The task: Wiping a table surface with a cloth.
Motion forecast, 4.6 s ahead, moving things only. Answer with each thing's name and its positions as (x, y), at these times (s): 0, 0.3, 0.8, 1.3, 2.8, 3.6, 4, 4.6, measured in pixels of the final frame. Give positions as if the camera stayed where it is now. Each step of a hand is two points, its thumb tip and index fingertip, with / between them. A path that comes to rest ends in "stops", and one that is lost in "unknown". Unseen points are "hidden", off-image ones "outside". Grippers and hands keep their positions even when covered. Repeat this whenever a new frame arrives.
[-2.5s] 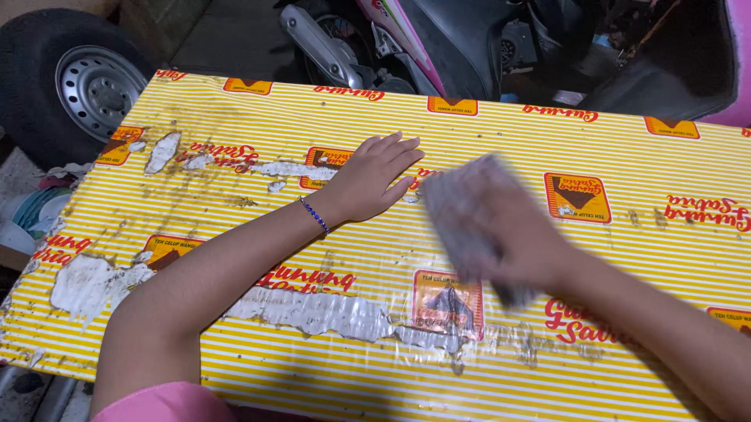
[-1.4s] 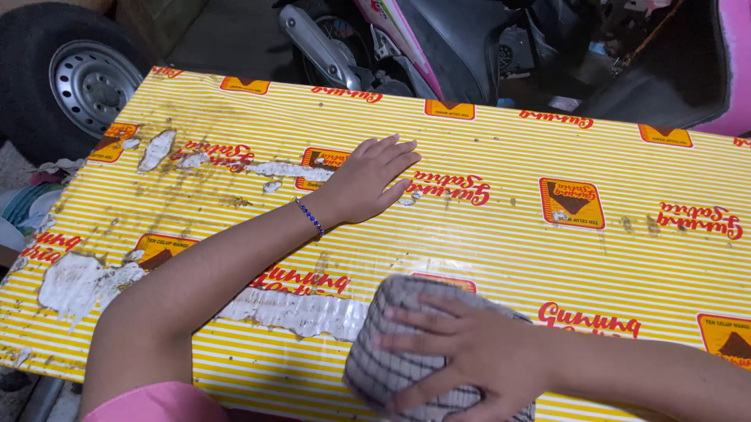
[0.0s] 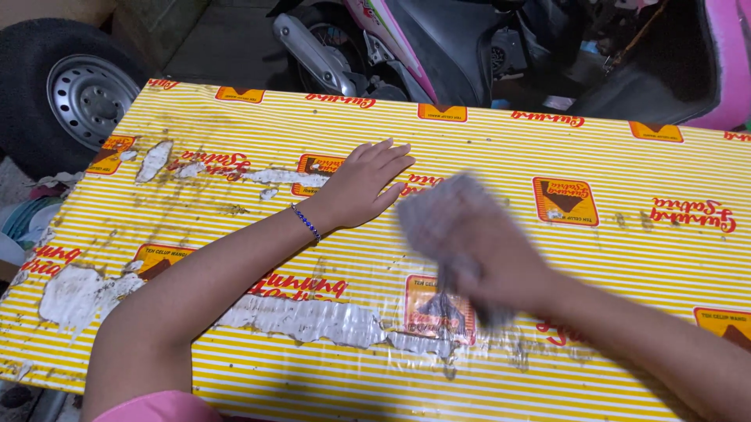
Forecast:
gray checkered cloth: (461, 244) (429, 314) (463, 241) (510, 193) (448, 260) (442, 272) (472, 228) (514, 178)
right hand: (450, 282)/(420, 234) (457, 378)/(398, 334) (454, 289)/(426, 242) (484, 205)/(482, 162) (450, 310)/(412, 273) (447, 325)/(407, 283) (449, 267)/(433, 214) (481, 198)/(476, 157)

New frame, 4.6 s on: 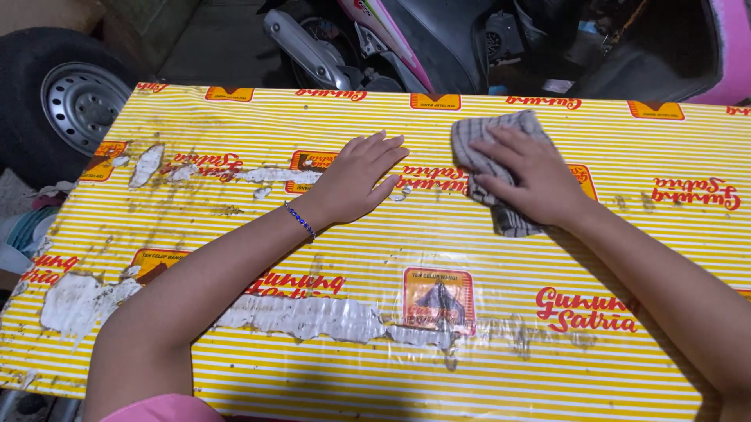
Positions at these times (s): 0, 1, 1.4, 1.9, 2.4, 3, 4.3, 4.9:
gray checkered cloth: (508, 168) (503, 176) (427, 292) (491, 186) (473, 191) (429, 326) (489, 191) (530, 156)
right hand: (476, 189)/(469, 148) (474, 198)/(468, 156) (445, 348)/(397, 312) (466, 216)/(459, 168) (465, 222)/(444, 179) (443, 387)/(396, 357) (465, 217)/(454, 170) (494, 172)/(495, 132)

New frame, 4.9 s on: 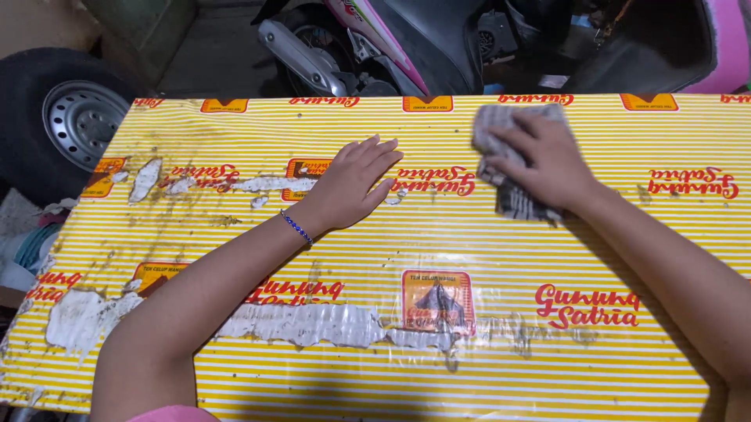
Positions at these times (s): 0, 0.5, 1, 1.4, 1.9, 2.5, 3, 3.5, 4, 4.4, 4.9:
gray checkered cloth: (522, 156) (425, 336) (464, 214) (426, 196) (245, 137) (200, 262) (185, 357) (348, 144) (263, 294) (282, 208) (327, 181)
left hand: (391, 184)/(398, 154) (390, 187)/(398, 156) (392, 188)/(396, 156) (324, 161)/(332, 132) (171, 120)/(173, 91) (185, 123)/(178, 89) (185, 124)/(177, 92) (185, 119)/(192, 100) (206, 119)/(197, 85) (235, 119)/(213, 97) (278, 129)/(251, 102)
right hand: (487, 172)/(487, 133) (445, 395)/(390, 372) (450, 249)/(429, 198) (421, 223)/(395, 178) (228, 161)/(210, 119) (212, 306)/(164, 289) (212, 390)/(149, 313) (327, 164)/(322, 124) (281, 348)/(240, 324) (272, 265)/(254, 219) (326, 220)/(308, 188)

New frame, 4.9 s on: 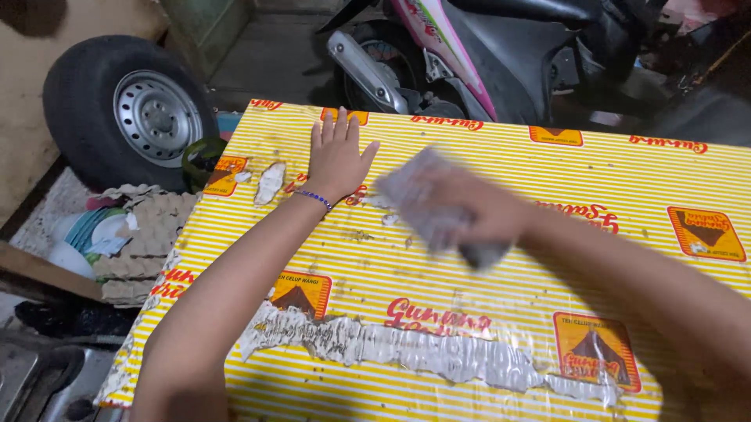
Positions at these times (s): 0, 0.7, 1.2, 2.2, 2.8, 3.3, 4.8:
gray checkered cloth: (444, 205) (491, 295) (489, 333) (584, 376) (608, 338) (657, 380) outside
left hand: (376, 145)/(350, 115) (440, 152)/(416, 121) (443, 151)/(420, 121) (485, 169)/(480, 142) (576, 225)/(584, 175) outside/(696, 374) outside
right hand: (442, 244)/(418, 209) (513, 354)/(460, 321) (520, 399)/(460, 336) outside/(585, 399) (647, 383)/(598, 336) (715, 205)/(708, 188) outside/(714, 141)

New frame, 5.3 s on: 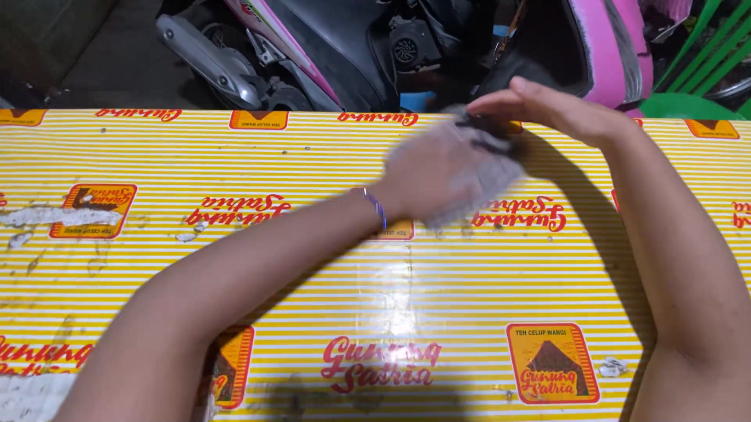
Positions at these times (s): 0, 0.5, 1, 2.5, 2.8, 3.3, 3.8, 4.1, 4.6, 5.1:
gray checkered cloth: (458, 166) (542, 379) (383, 139) (378, 350) (195, 150) (293, 381) (199, 141) (285, 369) (177, 141) (267, 281)
left hand: (474, 196)/(485, 162) (527, 411)/(583, 397) (407, 160)/(408, 118) (354, 355)/(393, 316) (228, 191)/(235, 143) (265, 415)/(311, 400) (235, 168)/(225, 117) (250, 384)/(284, 374) (218, 165)/(204, 122) (239, 322)/(282, 277)
right hand: (514, 85)/(472, 114) (474, 122)/(455, 115) (465, 135)/(452, 110) (329, 182)/(299, 153) (325, 183)/(298, 157) (296, 169)/(282, 137) (298, 163)/(290, 128) (300, 163)/(295, 132) stops

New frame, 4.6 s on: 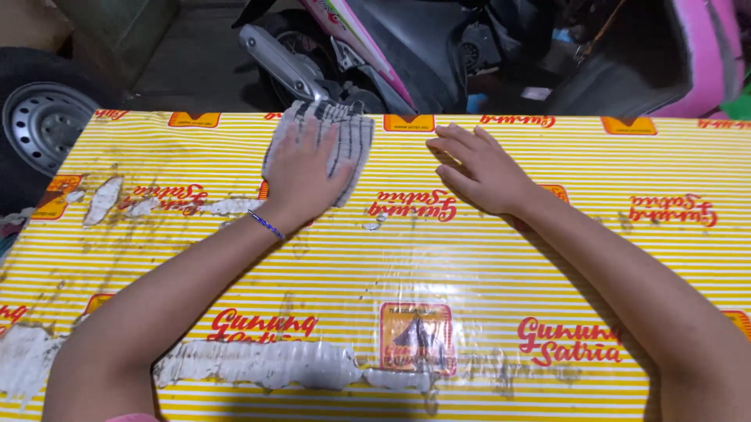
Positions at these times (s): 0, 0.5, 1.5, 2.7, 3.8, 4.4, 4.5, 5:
gray checkered cloth: (320, 150) (440, 281) (340, 153) (481, 373) (454, 308) (454, 271) (481, 360) (332, 147)
left hand: (355, 173)/(343, 132) (416, 319)/(455, 277) (371, 181)/(361, 143) (428, 329)/(453, 301) (411, 337)/(455, 309) (426, 315)/(455, 277) (424, 390)/(471, 366) (348, 171)/(341, 132)

